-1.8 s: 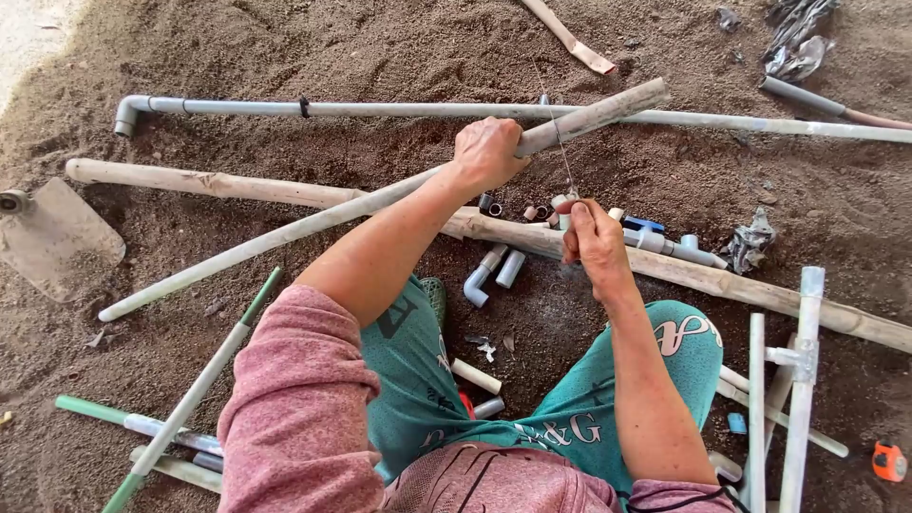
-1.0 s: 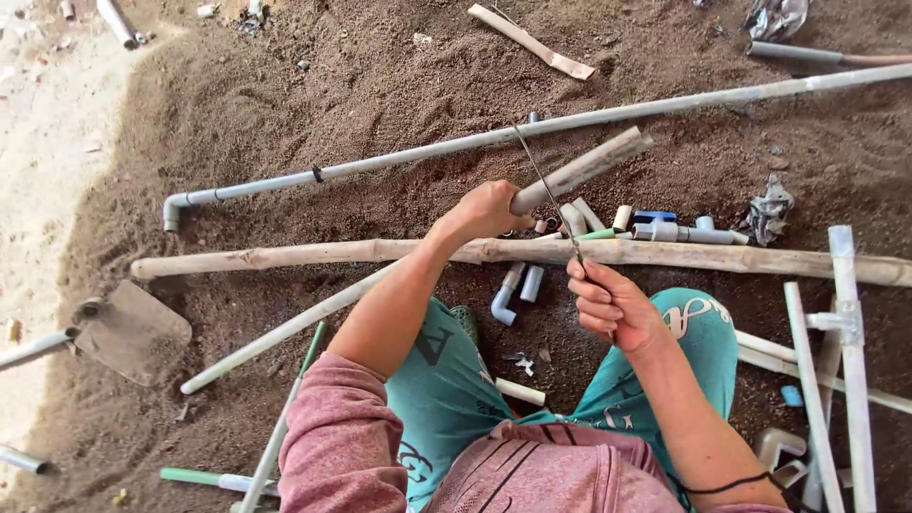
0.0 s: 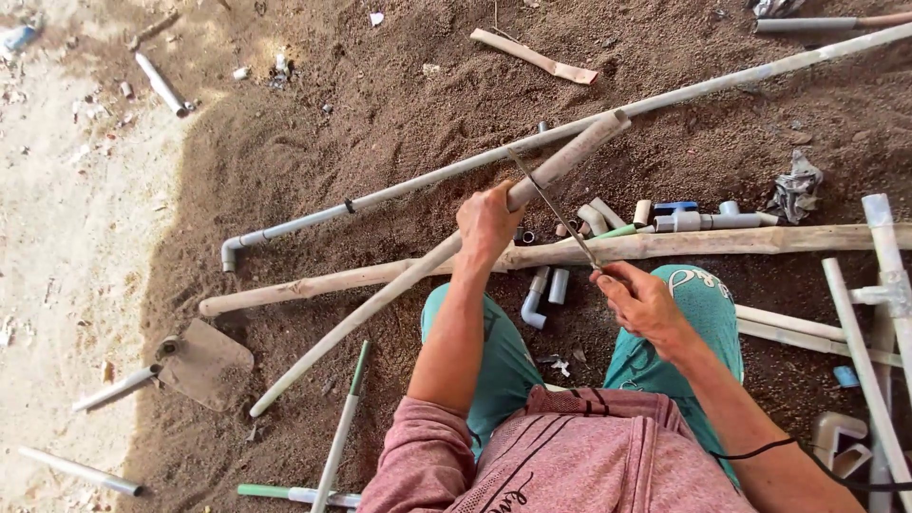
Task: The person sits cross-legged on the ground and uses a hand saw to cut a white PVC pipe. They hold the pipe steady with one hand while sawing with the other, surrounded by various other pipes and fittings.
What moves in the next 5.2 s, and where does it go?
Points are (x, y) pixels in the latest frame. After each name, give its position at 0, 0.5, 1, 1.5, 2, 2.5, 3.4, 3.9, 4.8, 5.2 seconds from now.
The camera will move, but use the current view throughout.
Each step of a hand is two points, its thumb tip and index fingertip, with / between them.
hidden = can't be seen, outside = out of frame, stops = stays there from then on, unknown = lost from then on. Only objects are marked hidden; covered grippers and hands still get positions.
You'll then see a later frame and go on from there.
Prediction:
long off-white PVC pipe: (435, 258) (434, 255) (441, 258) (432, 258) (416, 260) (422, 266) (446, 255) (443, 256) (426, 272) (414, 282)
thin hand saw: (554, 211) (551, 195) (551, 181) (554, 185) (551, 188) (557, 189) (572, 187) (564, 186) stops
left hand: (520, 208)/(514, 196) (528, 210)/(524, 196) (540, 214)/(533, 198) (533, 207)/(528, 191) (531, 192)/(522, 185) (534, 196)/(524, 187) (546, 196)/(537, 191) (536, 197)/(526, 192) (541, 217)/(531, 195) (548, 211)/(539, 196)
right hand: (602, 277)/(594, 276) (587, 255)/(581, 263) (582, 231)/(569, 241) (583, 232)/(569, 237) (586, 247)/(576, 250) (596, 240)/(586, 247) (608, 239)/(597, 246) (605, 244)/(594, 250) (585, 240)/(578, 246) (594, 246)/(585, 250)

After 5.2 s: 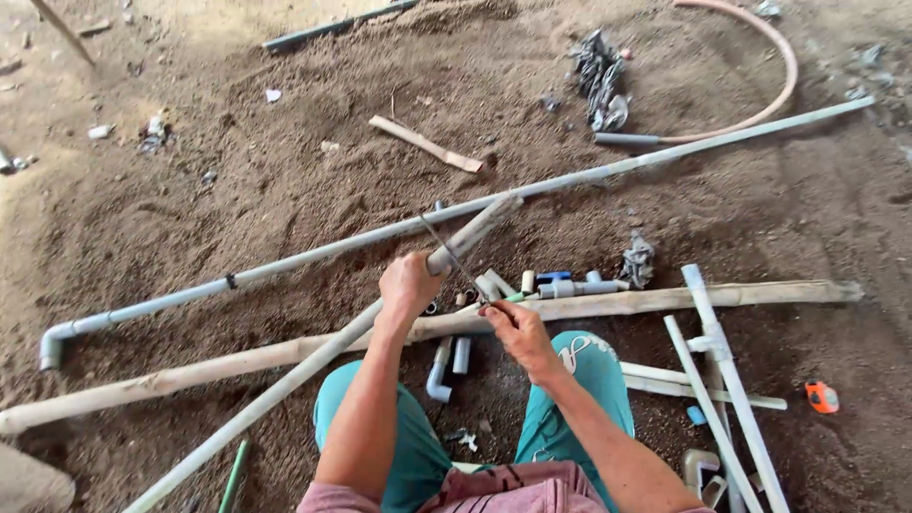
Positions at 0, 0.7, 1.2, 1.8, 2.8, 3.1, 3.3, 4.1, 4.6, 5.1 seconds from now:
long off-white PVC pipe: (314, 363) (306, 353) (298, 362) (296, 370) (312, 365) (305, 361) (321, 359) (338, 351) (328, 340) (317, 333)
left hand: (444, 280)/(435, 267) (427, 268)/(416, 256) (430, 269)/(417, 252) (437, 268)/(427, 261) (448, 269)/(441, 256) (440, 266)/(432, 256) (449, 275)/(440, 264) (447, 285)/(443, 272) (423, 268)/(420, 257) (414, 263)/(410, 250)
right hand: (487, 309)/(479, 314) (490, 315)/(481, 323) (492, 312)/(482, 319) (479, 296)/(470, 302) (484, 286)/(475, 292) (488, 300)/(479, 306) (484, 292)/(474, 297) (480, 300)/(472, 304) (483, 314)/(472, 319) (486, 318)/(476, 324)

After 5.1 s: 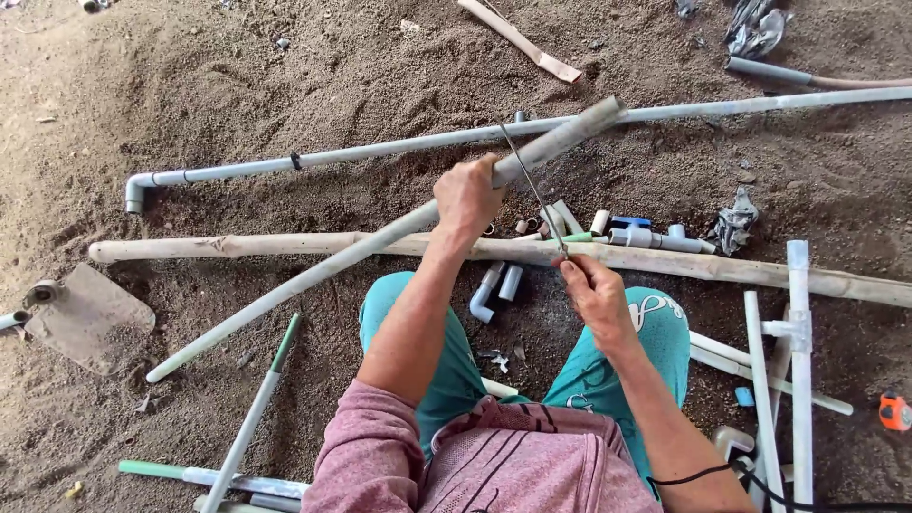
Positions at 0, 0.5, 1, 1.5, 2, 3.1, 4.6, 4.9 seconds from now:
thin hand saw: (533, 188) (527, 195) (530, 193) (534, 189) (537, 175) (545, 174) (532, 184) (539, 166)
left hand: (495, 182)/(494, 168) (499, 205)/(496, 190) (500, 189)/(489, 185) (501, 181)/(495, 170) (513, 194)/(508, 183) (525, 192)/(518, 179) (498, 179)/(496, 160) (518, 193)/(511, 171)
right hand: (566, 260)/(552, 264) (562, 272)/(550, 273) (564, 266)/(554, 265) (566, 258)/(556, 261) (560, 231)/(547, 234) (568, 235)/(555, 238) (563, 253)/(555, 258) (559, 219)/(550, 225)

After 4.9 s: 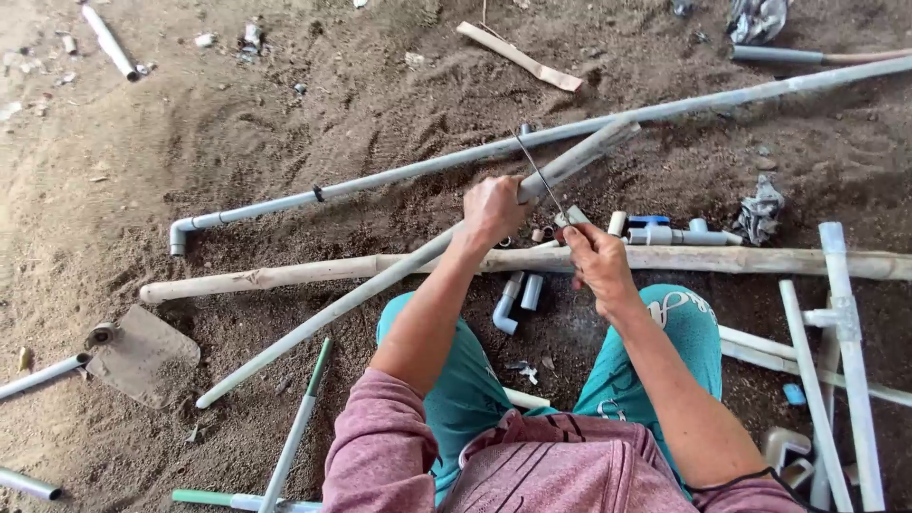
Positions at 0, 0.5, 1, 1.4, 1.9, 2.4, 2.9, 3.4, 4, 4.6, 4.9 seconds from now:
thin hand saw: (543, 180) (558, 186) (554, 191) (549, 183) (550, 196) (544, 195) (550, 187) (553, 185) (557, 189) (560, 198) (557, 199)
left hand: (527, 207)/(520, 187) (547, 210)/(541, 198) (531, 201)/(526, 184) (537, 213)/(530, 198) (537, 221)/(530, 214) (528, 214)/(519, 207) (537, 215)/(528, 200) (547, 224)/(535, 214) (548, 220)/(538, 207) (532, 186)/(519, 185) (538, 182)/(521, 186)
right hand: (566, 229)/(559, 236) (584, 233)/(574, 242) (579, 236)/(569, 242) (576, 237)/(565, 243) (578, 255)/(568, 262) (577, 257)/(566, 263) (579, 243)/(567, 251) (581, 242)/(569, 250) (586, 248)/(577, 254) (585, 269)/(579, 270) (587, 267)/(584, 274)

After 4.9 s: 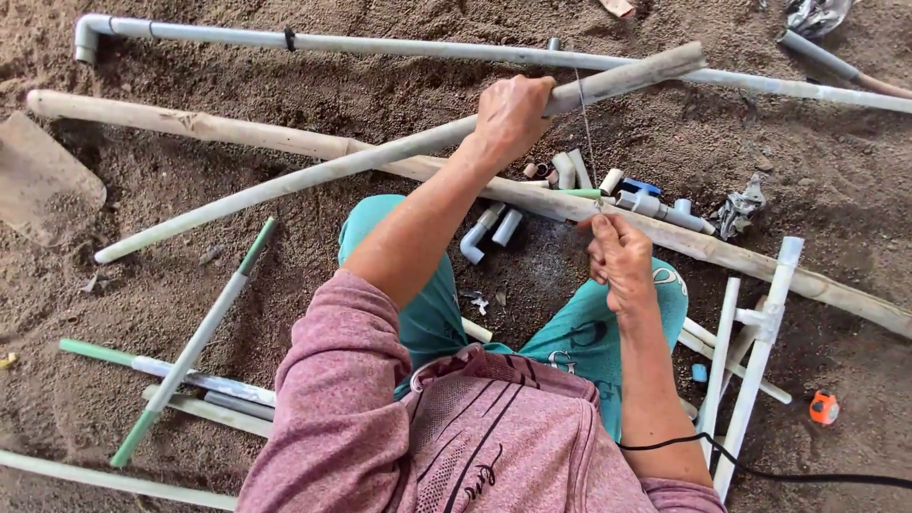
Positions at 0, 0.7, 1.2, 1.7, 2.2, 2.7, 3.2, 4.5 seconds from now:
long off-white PVC pipe: (399, 150) (421, 166) (420, 169) (416, 176) (413, 173) (400, 170) (398, 168) (365, 147)
thin hand saw: (587, 135) (602, 122) (594, 121) (589, 126) (578, 116) (570, 119) (572, 120) (561, 113)
left hand: (559, 105)/(539, 103) (569, 151)/(564, 134) (558, 157)/(551, 143) (550, 173)/(542, 158) (541, 170)/(537, 152) (533, 165)/(526, 150) (542, 165)/(524, 156) (525, 113)/(521, 96)
right hand: (593, 221)/(584, 226) (608, 179)/(589, 192) (602, 184)/(580, 196) (595, 196)/(577, 203) (585, 195)/(568, 199) (577, 193)/(560, 198) (577, 203)/(561, 212) (572, 192)/(554, 200)

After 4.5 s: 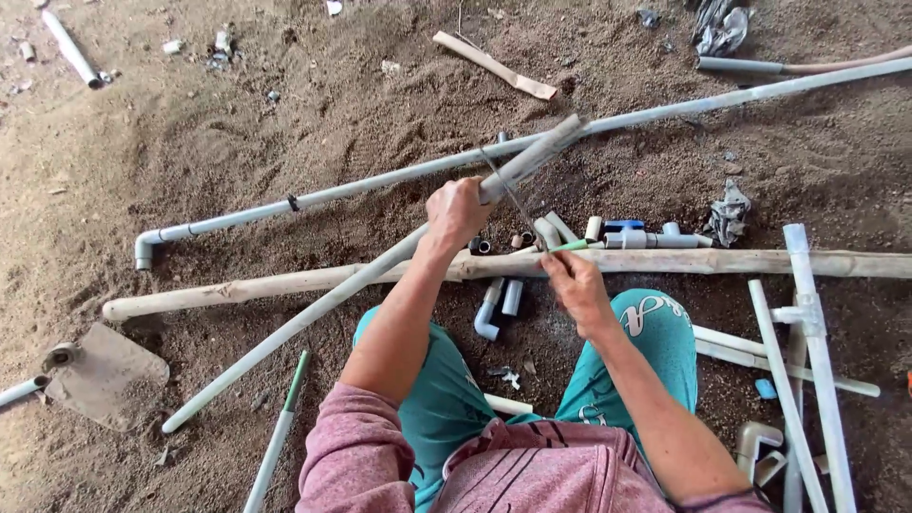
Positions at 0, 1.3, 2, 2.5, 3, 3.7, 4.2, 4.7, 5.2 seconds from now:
long off-white PVC pipe: (370, 272) (381, 265) (381, 264) (383, 265) (383, 262) (395, 271) (394, 268) (394, 265) (401, 265)
left hand: (491, 205)/(483, 193) (491, 202)/(487, 191) (489, 201)/(484, 191) (490, 202)/(486, 192) (493, 197)/(488, 187) (507, 212)/(501, 204) (504, 204)/(498, 199) (503, 201)/(499, 194) (508, 210)/(503, 200)

